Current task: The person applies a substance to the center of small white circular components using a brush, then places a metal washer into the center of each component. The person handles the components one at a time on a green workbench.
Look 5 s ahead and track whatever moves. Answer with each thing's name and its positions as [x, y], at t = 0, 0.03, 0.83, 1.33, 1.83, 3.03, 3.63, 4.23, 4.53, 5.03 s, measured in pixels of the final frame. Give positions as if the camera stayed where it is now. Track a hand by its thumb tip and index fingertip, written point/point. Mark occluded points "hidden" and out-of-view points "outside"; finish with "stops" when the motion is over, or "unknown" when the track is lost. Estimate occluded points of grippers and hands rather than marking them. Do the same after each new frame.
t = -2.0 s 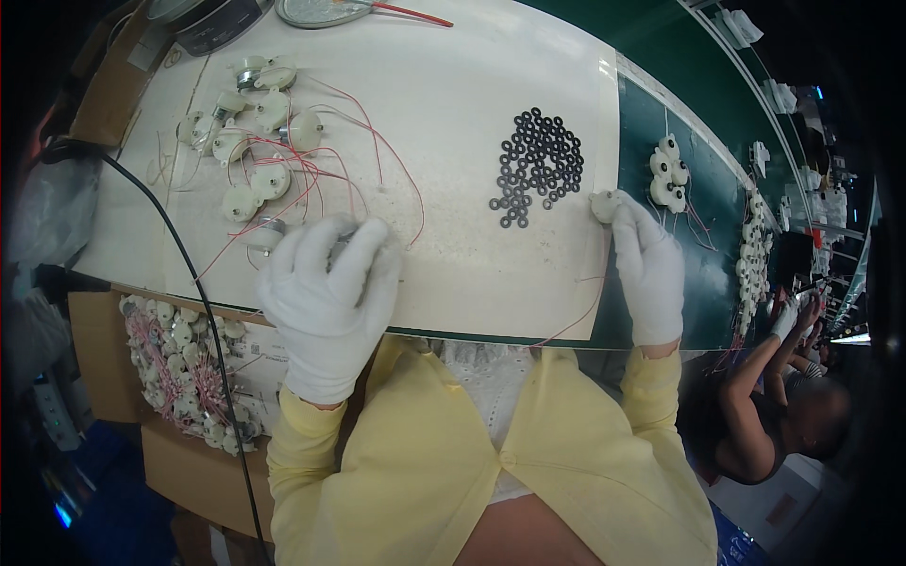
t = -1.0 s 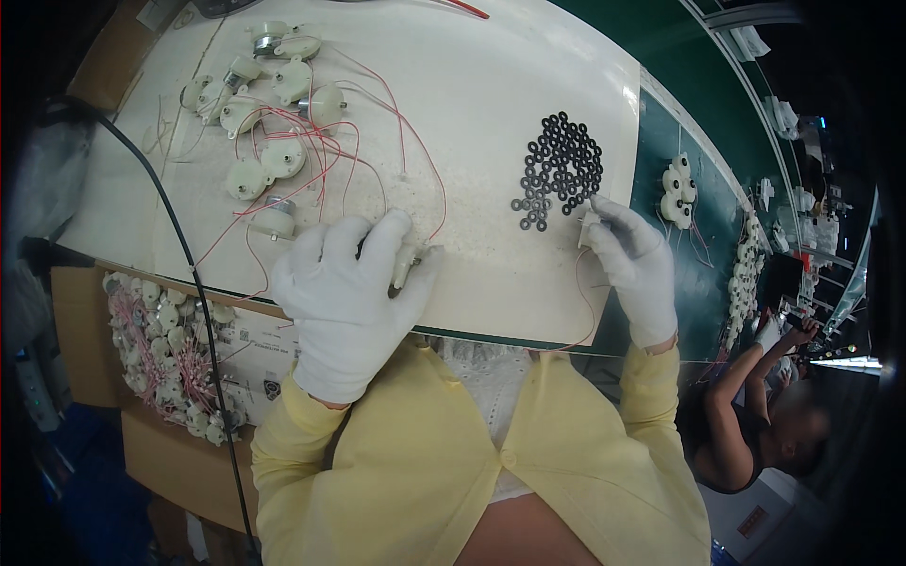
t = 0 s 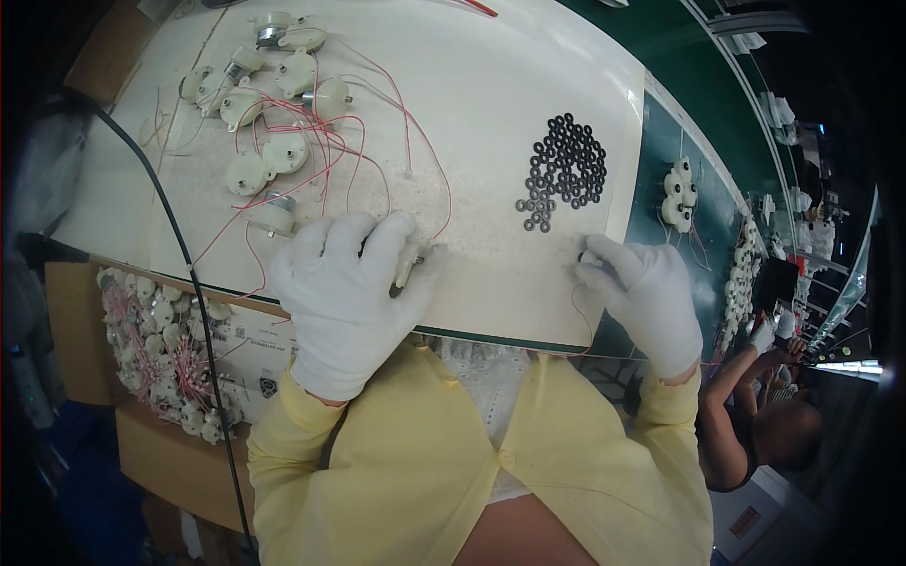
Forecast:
white geared motor with red wires: [589, 262] [590, 261] [622, 281] [672, 242] stops
white geared motor with red wires: [406, 263] [408, 263] [396, 260] [396, 265] [459, 338] [585, 264] [594, 252] [566, 248] [568, 263] [612, 248]
white geared motor with red wires: [272, 214] [272, 214] [272, 214] [272, 214] [272, 214] [319, 160] [396, 218] [401, 214] [400, 216] [391, 214]
left hand: [406, 256]/[406, 225] [406, 256]/[406, 225] [406, 245]/[404, 224] [404, 252]/[409, 225] [469, 323]/[473, 259] [334, 170]/[328, 136] [392, 229]/[404, 174] [393, 226]/[404, 176] stops
right hand: [584, 271]/[598, 248] [584, 271]/[598, 248] [643, 271]/[655, 251] [666, 253]/[673, 242] [583, 319]/[599, 287] [581, 271]/[579, 241] [603, 248]/[592, 225] [567, 249]/[565, 233] [571, 269]/[571, 254] [626, 251]/[620, 237]

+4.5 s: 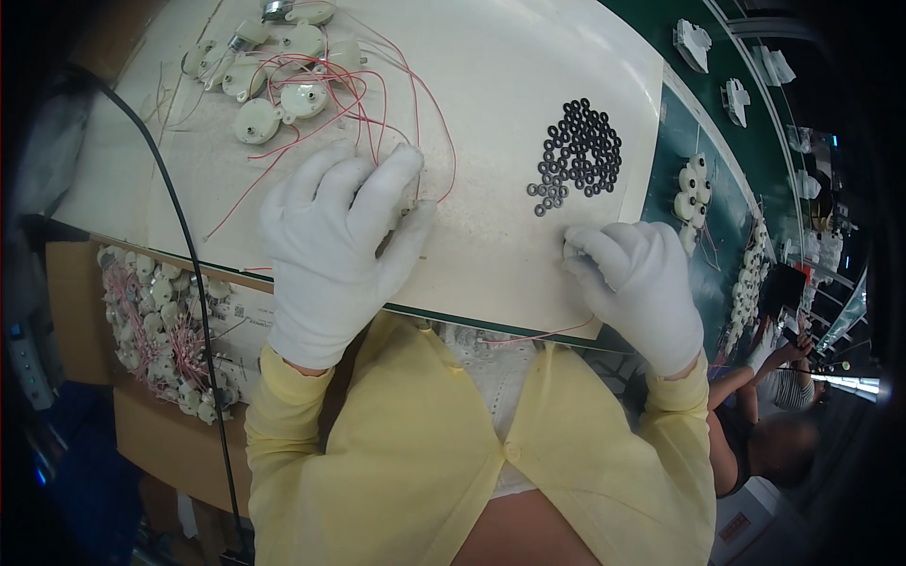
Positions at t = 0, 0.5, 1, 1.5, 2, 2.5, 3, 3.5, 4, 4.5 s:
white geared motor with red wires: [578, 252] [623, 240] [648, 241] [680, 233] stops
white geared motor with red wires: [405, 195] [401, 193] [396, 216] [373, 219] [493, 306] [672, 318] [588, 274] [585, 262] [601, 257] [601, 249]
left hand: [397, 207]/[410, 153] [392, 202]/[409, 150] [395, 219]/[415, 158] [362, 219]/[367, 157] [491, 309]/[474, 181] outside [342, 23]/outside [408, 14]/outside [482, 182]/[481, 166] [495, 233]/[507, 179]
right hand: [580, 258]/[581, 242] [636, 244]/[631, 229] [627, 252]/[636, 249] [683, 265]/[685, 255] [557, 318]/[600, 269] [706, 338]/[636, 263] [574, 293]/[596, 243] [569, 272]/[593, 241] [587, 272]/[610, 234] [609, 238]/[608, 211]

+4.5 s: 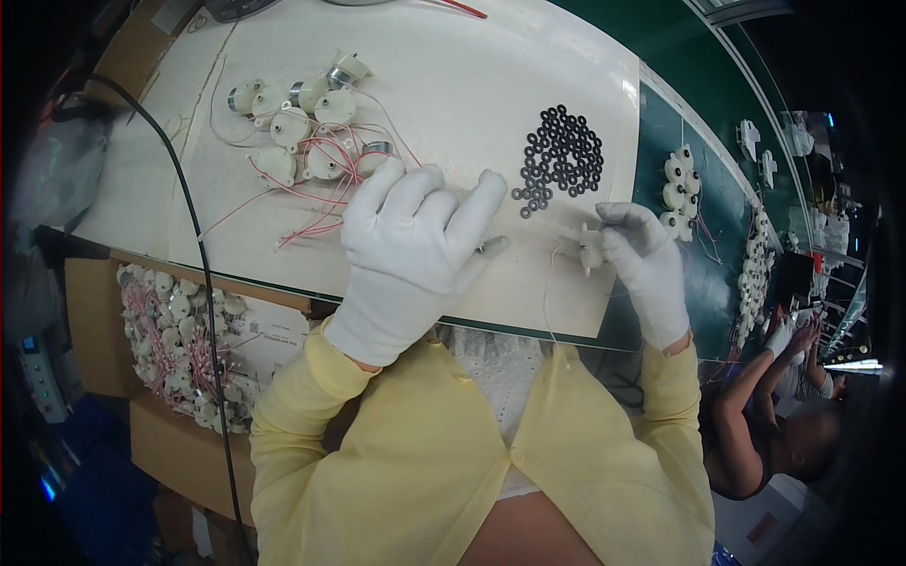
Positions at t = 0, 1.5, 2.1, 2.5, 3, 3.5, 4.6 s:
white geared motor with red wires: [593, 248] [552, 265] [638, 270] [663, 264] [613, 233] [582, 213] [582, 204]
left hand: [485, 239]/[489, 185] [493, 262]/[489, 217] [492, 259]/[489, 220] stops
right hand: [598, 235]/[596, 211] [557, 285]/[553, 237] [654, 272]/[627, 239] [702, 222]/[633, 245] [626, 216]/[601, 201] [591, 216]/[576, 185] [589, 217]/[582, 181]

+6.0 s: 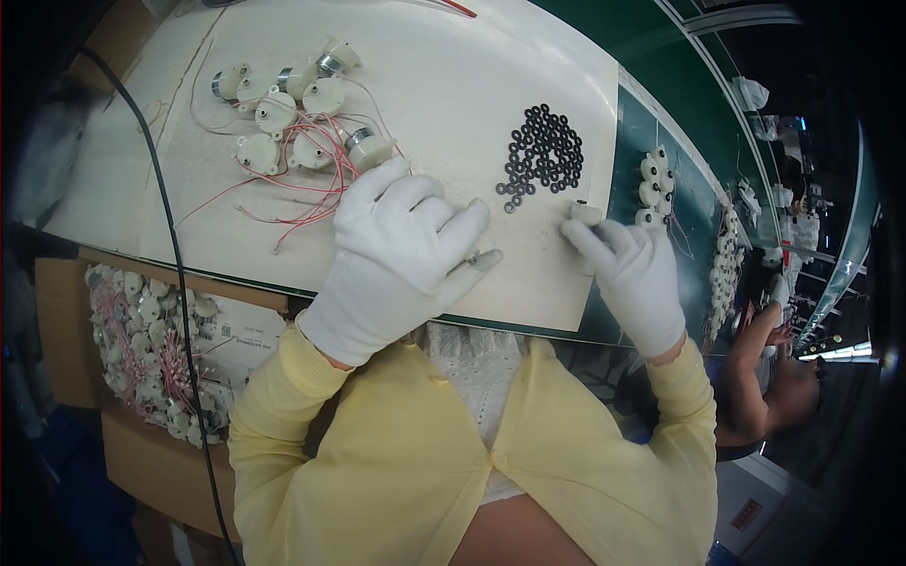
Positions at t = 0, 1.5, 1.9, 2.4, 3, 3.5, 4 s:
white geared motor with red wires: [585, 216] [640, 207] stops
white geared motor with red wires: hidden [568, 318] [665, 266] [550, 240] [564, 208] [548, 195] [558, 220]
left hand: [474, 254]/[477, 217] [574, 319]/[589, 241] [370, 145]/[379, 115] [433, 227]/[447, 193] [448, 235]/[452, 192] stops
right hand: [601, 259]/[578, 230] [567, 364]/[574, 274] [695, 244]/[640, 214] [547, 256]/[550, 214] [572, 210]/[564, 185] [556, 208]/[547, 183] [582, 235]/[563, 216]

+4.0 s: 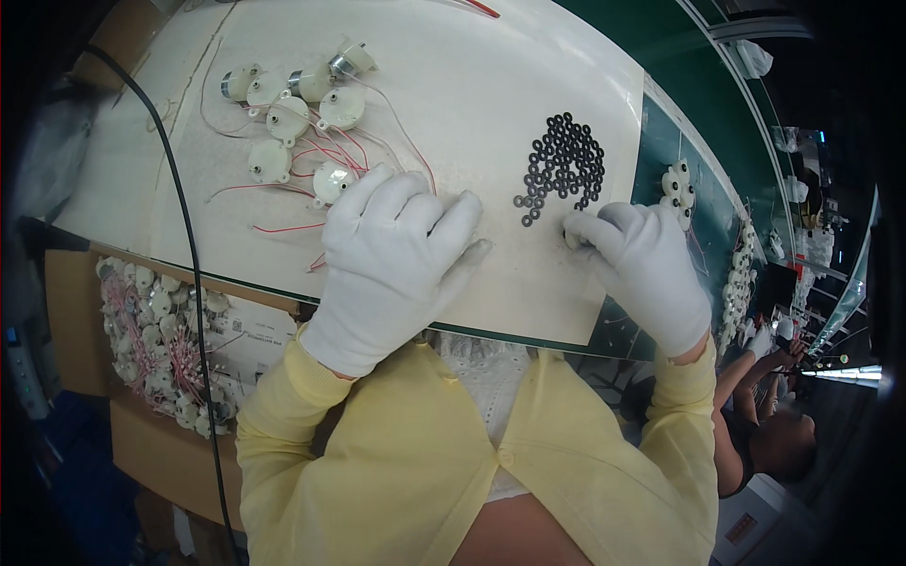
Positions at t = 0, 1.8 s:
white geared motor with red wires: [578, 233] [638, 173]
left hand: [464, 245]/[468, 206] [416, 233]/[446, 203]
right hand: [600, 249]/[582, 229] [692, 159]/[686, 144]

